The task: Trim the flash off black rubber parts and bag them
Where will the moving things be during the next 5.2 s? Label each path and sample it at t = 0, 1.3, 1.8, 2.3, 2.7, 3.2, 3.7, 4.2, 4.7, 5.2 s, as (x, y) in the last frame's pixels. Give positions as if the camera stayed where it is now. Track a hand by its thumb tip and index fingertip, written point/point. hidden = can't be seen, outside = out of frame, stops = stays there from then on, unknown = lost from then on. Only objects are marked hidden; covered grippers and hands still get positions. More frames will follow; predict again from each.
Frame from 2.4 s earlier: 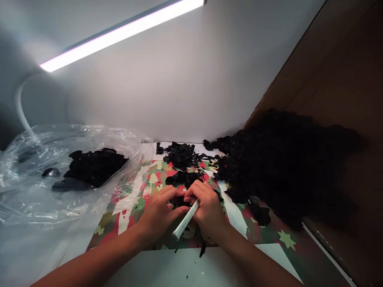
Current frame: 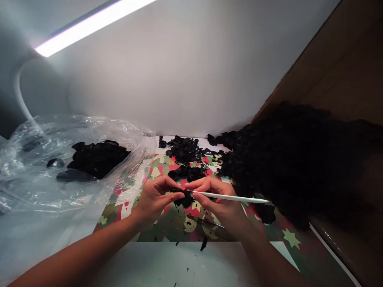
white-handled trimming knife: (227, 198) (225, 209) (222, 216) (230, 191) (229, 194) (229, 200) (217, 206) (206, 197) (215, 181) (193, 224)
round black rubber part: (180, 192) (176, 194) (176, 194) (178, 191) (180, 187) (176, 181) (178, 185) (177, 190) (178, 187) (175, 191)
left hand: (183, 196)/(178, 192) (186, 198)/(174, 184) (186, 198)/(174, 185) (183, 194)/(170, 182) (177, 184)/(178, 179) (173, 175)/(178, 174) (173, 179)/(184, 180) (185, 195)/(183, 185) (182, 190)/(181, 185) (184, 194)/(182, 193)
right hand: (194, 192)/(197, 199) (189, 198)/(187, 204) (188, 198)/(187, 206) (198, 181)/(200, 191) (195, 183)/(198, 191) (195, 189)/(198, 197) (187, 195)/(188, 203) (186, 190)/(185, 193) (189, 185)/(192, 198) (191, 191)/(186, 196)

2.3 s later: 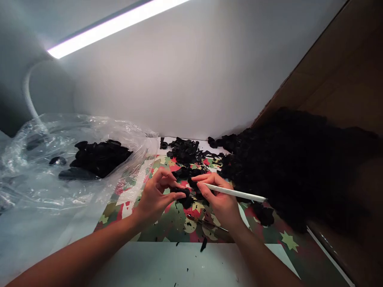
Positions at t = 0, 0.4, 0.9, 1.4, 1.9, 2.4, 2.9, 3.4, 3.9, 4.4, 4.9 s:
white-handled trimming knife: (231, 192) (230, 195) (230, 201) (218, 207) (207, 198) (216, 183) (194, 224) (209, 199) (203, 189) (210, 187) (229, 205)
round black rubber part: (180, 191) (181, 187) (178, 182) (180, 186) (179, 191) (180, 187) (177, 192) (186, 201) (180, 196) (178, 193) (177, 190)
left hand: (184, 194)/(172, 183) (179, 184)/(180, 180) (175, 175)/(179, 175) (176, 179)/(186, 181) (186, 196)/(184, 186) (184, 191)/(183, 186) (185, 195)/(184, 193) (184, 201)/(189, 203) (190, 203)/(185, 200) (186, 197)/(181, 191) (184, 194)/(176, 188)
right hand: (200, 182)/(201, 191) (197, 183)/(199, 192) (197, 190)/(199, 198) (188, 195)/(189, 203) (188, 190)/(187, 194) (191, 185)/(194, 198) (193, 192)/(188, 197) (193, 188)/(194, 198) (196, 181)/(199, 187) (197, 180)/(202, 193) (192, 190)/(196, 194)

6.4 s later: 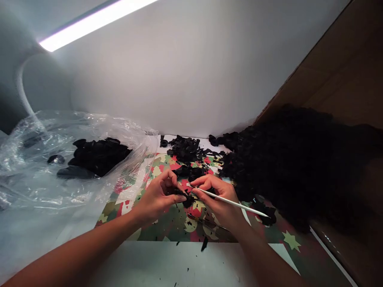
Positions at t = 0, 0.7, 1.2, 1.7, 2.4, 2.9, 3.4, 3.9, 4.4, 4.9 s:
white-handled trimming knife: (227, 201) (221, 217) (217, 217) (231, 205) (224, 219) (230, 192) (212, 185) (234, 176) (205, 173) (199, 177)
black molded rubber sheet: hidden hidden hidden hidden hidden hidden hidden (201, 184) (199, 182) (195, 190)
left hand: (186, 198)/(173, 187) (185, 202)/(178, 190) (189, 204)/(178, 192) (186, 197)/(172, 186) (186, 197)/(172, 188) (184, 195)/(170, 185) (185, 199)/(177, 184) (119, 146)/(121, 145) unknown
right hand: (195, 189)/(201, 199) (188, 201)/(194, 210) (191, 192)/(190, 200) (193, 195)/(199, 203) (191, 195)/(197, 208) (199, 182)/(199, 191) (197, 181)/(190, 187) (216, 171)/(210, 178) (208, 187)/(207, 184) (200, 190)/(202, 193)

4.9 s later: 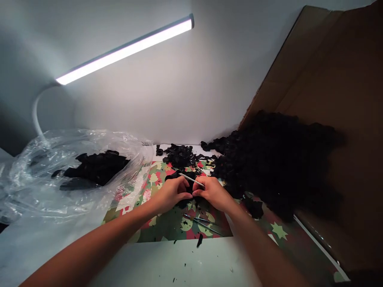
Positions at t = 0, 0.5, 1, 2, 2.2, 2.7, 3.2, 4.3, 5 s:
white-handled trimming knife: (191, 179) (227, 180) (206, 196) (211, 189) (210, 192) (209, 191) (187, 198) (194, 202) (210, 178)
black molded rubber sheet: (189, 191) (192, 188) (182, 196) (180, 192) (178, 194) (181, 198) (187, 204) (181, 196) (184, 195)
left hand: (191, 197)/(188, 191) (185, 196)/(187, 189) (178, 190)/(176, 181) (177, 189)/(173, 177) (178, 189)/(173, 179) (181, 192)/(180, 184) (180, 195)/(182, 190) (176, 186)/(176, 182) (177, 191)/(177, 186)
right hand: (194, 192)/(195, 193) (208, 168)/(196, 175) (186, 189)/(187, 194) (191, 185)/(196, 192) (186, 186)/(190, 193) (187, 187)/(189, 194) (184, 190)/(184, 193) (181, 184)/(180, 182) (202, 170)/(203, 178)

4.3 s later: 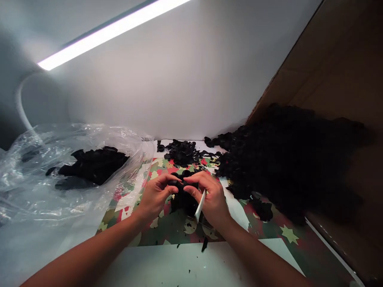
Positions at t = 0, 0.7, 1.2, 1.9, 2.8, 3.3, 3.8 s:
white-handled trimming knife: (200, 205) (217, 178) (201, 206) (195, 215) (195, 216) (186, 225) (186, 223)
round black rubber part: (178, 186) (179, 188) (177, 183) (180, 188) (172, 179) (178, 187) (169, 181)
left hand: (180, 187)/(179, 182) (181, 192)/(181, 186) (176, 183)/(177, 177) (180, 186)/(183, 180) (168, 174)/(173, 173) (175, 182)/(177, 181) (166, 169)/(169, 175)
right hand: (186, 184)/(184, 182) (208, 169)/(209, 177) (182, 192)/(185, 187) (189, 195)/(192, 203) (185, 195)/(184, 199) (183, 197)/(192, 210) (181, 204)/(185, 212)

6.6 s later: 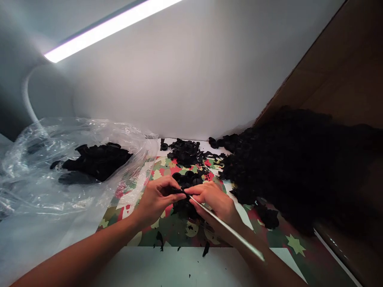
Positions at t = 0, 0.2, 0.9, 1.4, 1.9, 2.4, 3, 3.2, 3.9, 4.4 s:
white-handled trimming knife: (225, 226) (224, 213) (232, 211) (229, 223) (233, 213) (229, 217) (237, 216) (235, 219) (224, 229) (229, 219)
right hand: (193, 200)/(191, 205) (200, 187)/(195, 192) (196, 199)/(198, 207) (194, 199)/(195, 208) (196, 197)/(198, 205) (194, 199)/(197, 209) (198, 200)/(200, 207) (196, 202)/(198, 210) (195, 196)/(192, 204) (191, 203)/(194, 212)

